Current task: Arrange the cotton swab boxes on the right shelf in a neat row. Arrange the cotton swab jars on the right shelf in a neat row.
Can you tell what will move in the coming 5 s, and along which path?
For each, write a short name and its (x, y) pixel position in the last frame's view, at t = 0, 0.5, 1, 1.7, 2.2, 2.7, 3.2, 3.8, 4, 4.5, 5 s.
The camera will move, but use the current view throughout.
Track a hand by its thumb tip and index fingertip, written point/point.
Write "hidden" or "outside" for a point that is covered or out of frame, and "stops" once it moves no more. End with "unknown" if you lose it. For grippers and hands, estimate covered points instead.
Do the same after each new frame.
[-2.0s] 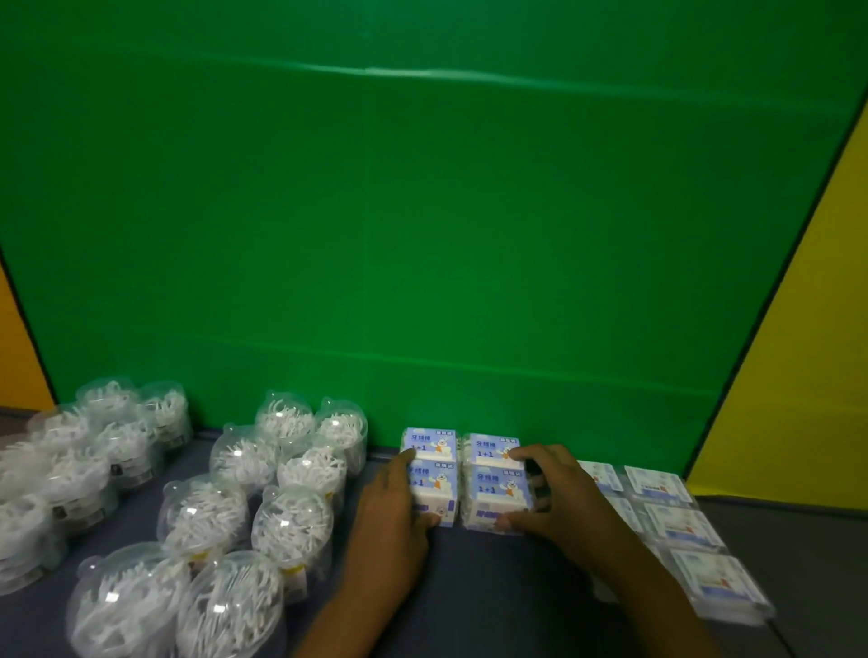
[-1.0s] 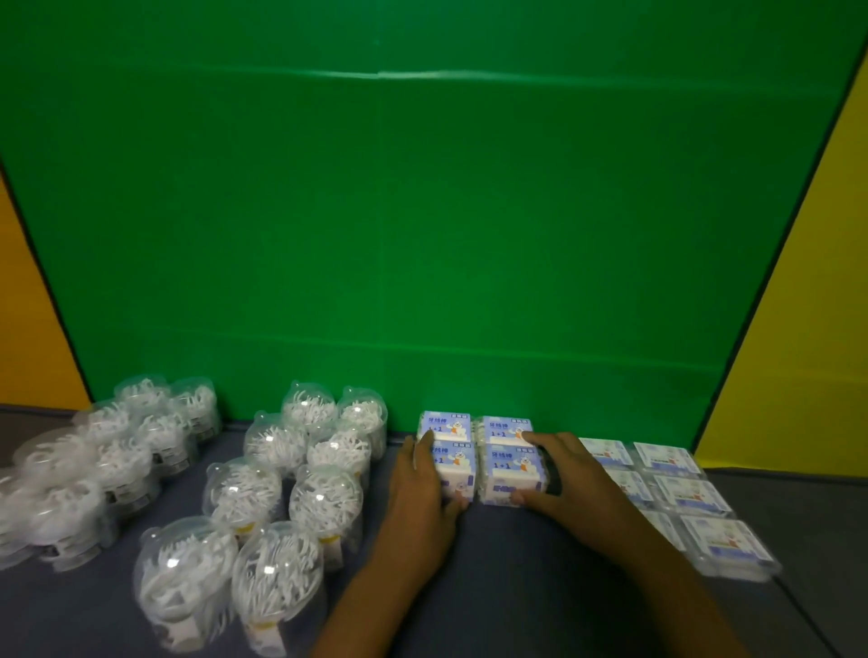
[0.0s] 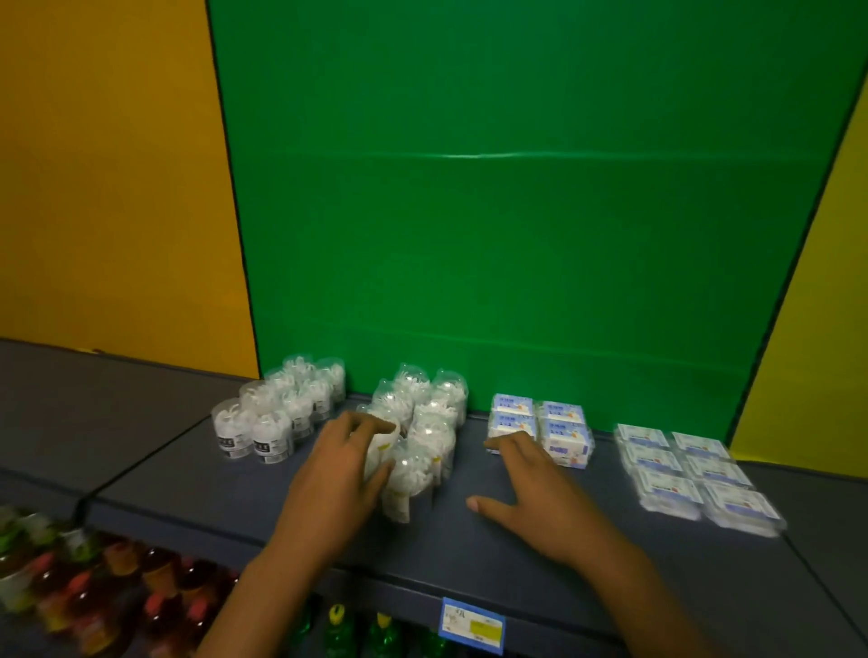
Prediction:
clear swab jar with bear label: (378, 465) (349, 472) (354, 473) (370, 481) stops
clear swab jar with cartoon label: (408, 484) (409, 483) (422, 488) (436, 500) stops
left hand: (392, 460)/(395, 429) (352, 463)/(358, 424) (356, 457)/(363, 419) (366, 421)/(375, 398) (375, 388)/(385, 369) (388, 390)/(389, 375) (401, 374)/(406, 357) (398, 370)/(398, 356) (386, 369)/(387, 359) (385, 393)/(388, 373) (368, 416)/(374, 398)
right hand: (466, 491)/(481, 430) (395, 473)/(396, 431) (402, 474)/(404, 432) (425, 431)/(414, 410) (432, 398)/(434, 378) (430, 398)/(432, 381) (444, 382)/(444, 365) (444, 383)/(441, 365) (441, 378)/(443, 366) (430, 402)/(427, 382) (415, 434)/(413, 410)

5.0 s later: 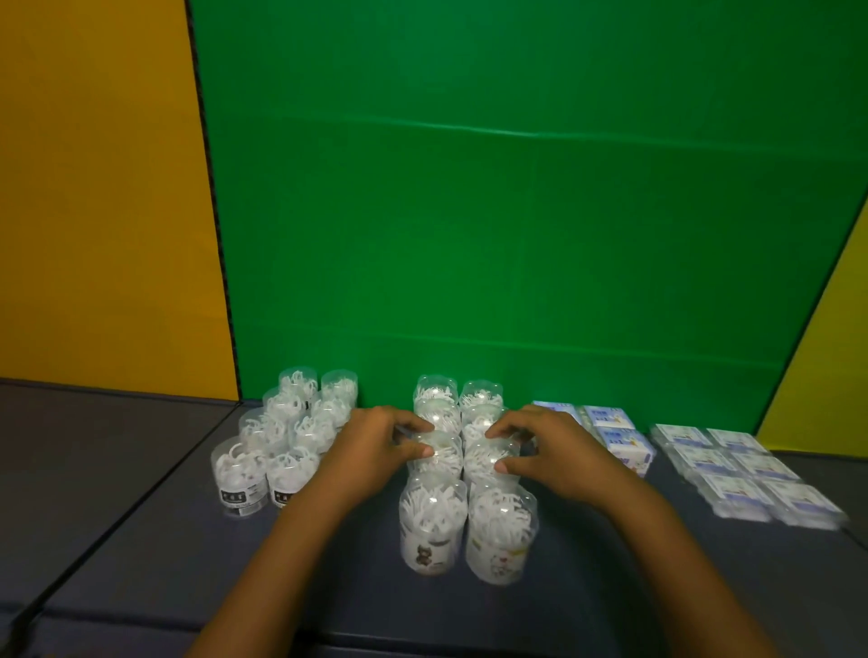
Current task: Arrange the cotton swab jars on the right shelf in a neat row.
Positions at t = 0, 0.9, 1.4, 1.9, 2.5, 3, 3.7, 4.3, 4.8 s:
left hand: (433, 448)/(432, 423) (431, 511)/(434, 457) (330, 627)/(324, 559) (194, 540)/(197, 494) (224, 485)/(232, 444) (246, 492)/(237, 410) (245, 374)/(260, 374) (266, 379)/(280, 374) (235, 404)/(246, 396)
right hand: (493, 464)/(486, 436) (520, 525)/(488, 473) (452, 632)/(447, 552) (297, 557)/(313, 485) (269, 488)/(276, 449) (262, 490)/(301, 418) (323, 368)/(341, 373) (331, 369)/(336, 374) (301, 409)/(314, 398)

